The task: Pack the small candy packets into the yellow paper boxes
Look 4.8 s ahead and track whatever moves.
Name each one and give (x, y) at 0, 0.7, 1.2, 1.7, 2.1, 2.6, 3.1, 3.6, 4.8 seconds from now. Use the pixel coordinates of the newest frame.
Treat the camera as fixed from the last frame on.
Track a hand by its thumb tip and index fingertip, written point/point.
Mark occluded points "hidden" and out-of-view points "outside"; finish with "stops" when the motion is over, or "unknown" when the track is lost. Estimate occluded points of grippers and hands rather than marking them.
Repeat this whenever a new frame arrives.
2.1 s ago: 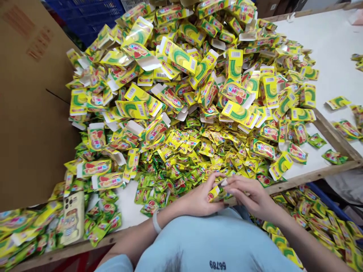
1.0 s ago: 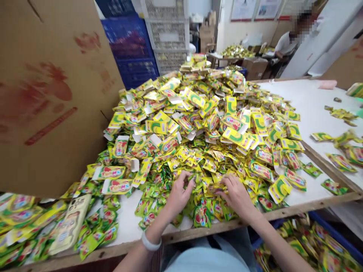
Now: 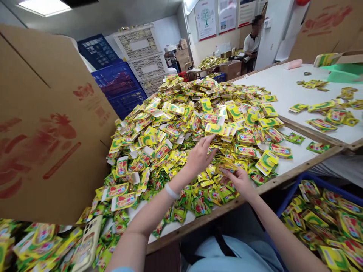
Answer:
yellow paper box: (203, 138) (199, 166) (206, 186) (214, 195) (240, 160) (272, 120) hidden hidden hidden
bunch of small candy packets: (228, 165) (214, 174) (211, 170) (218, 185) hidden hidden hidden hidden hidden
bunch of small candy packets: hidden hidden hidden hidden hidden (234, 182) (232, 176) (213, 178) (229, 189)
left hand: (215, 149)/(214, 135) (203, 171)/(205, 168) (217, 194)/(212, 179) (224, 211)/(219, 183) (214, 199)/(208, 180) (206, 202)/(199, 193) (206, 180)/(206, 174) (206, 178)/(212, 178) (224, 172)/(230, 169)
right hand: (221, 171)/(219, 167) (216, 178)/(215, 176) (210, 175)/(209, 175) (224, 189)/(221, 194) unknown

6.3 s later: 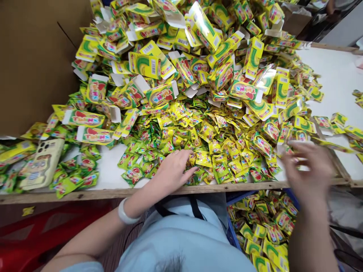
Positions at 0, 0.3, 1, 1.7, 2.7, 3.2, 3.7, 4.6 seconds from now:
yellow paper box: (333, 145) (350, 144) (350, 144) (350, 144) (350, 144) hidden hidden hidden
yellow paper box: hidden hidden hidden (203, 106) (197, 168) (207, 184) (343, 122) (343, 122)
bunch of small candy packets: hidden (215, 150) (210, 158) (242, 154) (219, 164) hidden hidden hidden
left hand: (196, 170)/(194, 158) (196, 177)/(194, 167) (207, 163)/(207, 160) (196, 108)/(200, 93) (214, 186)/(217, 168) (218, 206)/(224, 172) (188, 150)/(182, 142) (184, 146)/(188, 141)
right hand: (275, 157)/(280, 143) (216, 160)/(211, 155) (212, 164)/(214, 152) (236, 161)/(234, 154) (222, 167)/(213, 168) (225, 189)/(217, 192) unknown

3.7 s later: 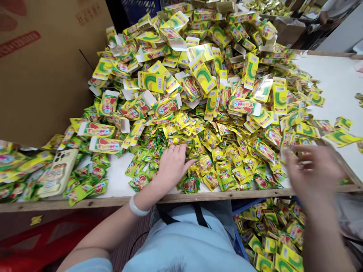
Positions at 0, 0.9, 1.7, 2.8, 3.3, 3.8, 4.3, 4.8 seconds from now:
yellow paper box: hidden hidden (167, 103) (206, 176) (212, 187) hidden hidden hidden
bunch of small candy packets: hidden (208, 163) (217, 157) (222, 171) hidden hidden hidden hidden
left hand: (193, 157)/(187, 149) (189, 153)/(193, 148) (173, 114)/(172, 100) (218, 190)/(221, 174) (219, 206)/(223, 182) (199, 166)/(199, 161) (183, 161)/(181, 153) (193, 155)/(201, 155)

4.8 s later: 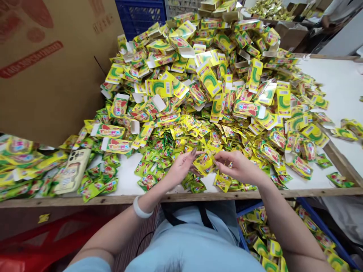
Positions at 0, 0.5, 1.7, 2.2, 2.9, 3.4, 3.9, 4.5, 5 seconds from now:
yellow paper box: hidden hidden (228, 165) (217, 182) (356, 159) hidden hidden hidden hidden
bunch of small candy packets: (204, 162) (229, 152) (249, 156) hidden hidden hidden hidden hidden hidden
bunch of small candy packets: hidden hidden hidden hidden (212, 152) (206, 142) (226, 137) (205, 143) (249, 147)
left hand: (202, 155)/(208, 155) (228, 146)/(225, 147) (243, 186)/(234, 178) (223, 199)/(229, 174) (189, 156)/(187, 147) (181, 142)/(176, 137) (197, 139)/(194, 135) (206, 149)/(202, 138) (202, 115)/(205, 107)
right hand: (214, 165)/(213, 169) (235, 153)/(221, 149) (251, 162)/(247, 158) (234, 187)/(225, 188) (226, 154)/(228, 157) (214, 145)/(216, 148) (234, 142)/(238, 135) (207, 147)/(210, 134) (245, 148)/(242, 145)

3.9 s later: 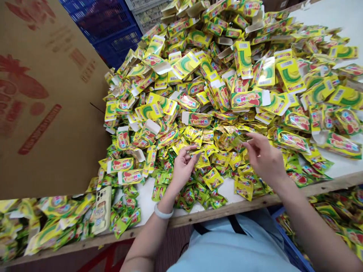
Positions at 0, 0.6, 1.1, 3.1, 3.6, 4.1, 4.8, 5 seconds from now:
yellow paper box: (197, 119) (197, 119) (201, 121) hidden (217, 155) (212, 161) (219, 165) (225, 163)
bunch of small candy packets: (231, 142) (210, 156) (262, 148) hidden hidden (223, 163) (221, 171) hidden
left hand: (200, 153)/(198, 148) (212, 163)/(206, 149) (200, 123)/(200, 115) unknown
right hand: (242, 145)/(244, 136) (213, 161)/(213, 144) (257, 151)/(253, 146) (220, 164)/(217, 163) (223, 178)/(218, 172) (225, 173)/(220, 162) (220, 174)/(217, 172) (236, 167)/(233, 169)

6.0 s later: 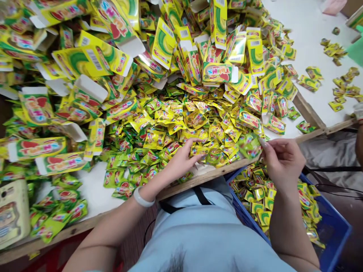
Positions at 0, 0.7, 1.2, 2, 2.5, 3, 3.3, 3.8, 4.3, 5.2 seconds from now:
yellow paper box: hidden hidden (85, 100) (175, 162) (190, 173) hidden hidden hidden hidden hidden
yellow paper box: hidden hidden hidden (63, 137) (63, 137) (63, 137) (63, 137) (63, 137) (63, 137) (72, 132)
bunch of small candy packets: (250, 146) (201, 156) (210, 159) (189, 162) hidden hidden hidden hidden hidden hidden
bunch of small candy packets: hidden hidden hidden hidden hidden hidden (208, 162) (209, 160) (188, 160) (201, 139)
left hand: (203, 154)/(202, 144) (198, 159)/(204, 136) (89, 110)/(74, 102) (194, 178)/(185, 136) (203, 192)/(193, 147) (163, 161)/(160, 151) (180, 159)/(175, 149) (175, 151)/(172, 141) (176, 151)/(185, 151) (92, 136)/(58, 127)
right hand: (261, 144)/(265, 146) (198, 160)/(197, 161) (210, 154)/(208, 154) (196, 158)/(182, 165) (198, 183)/(193, 190) (249, 134)/(253, 129) (209, 162)/(208, 157) (210, 163)/(211, 157) (191, 152)/(199, 152) (202, 144)/(201, 139)

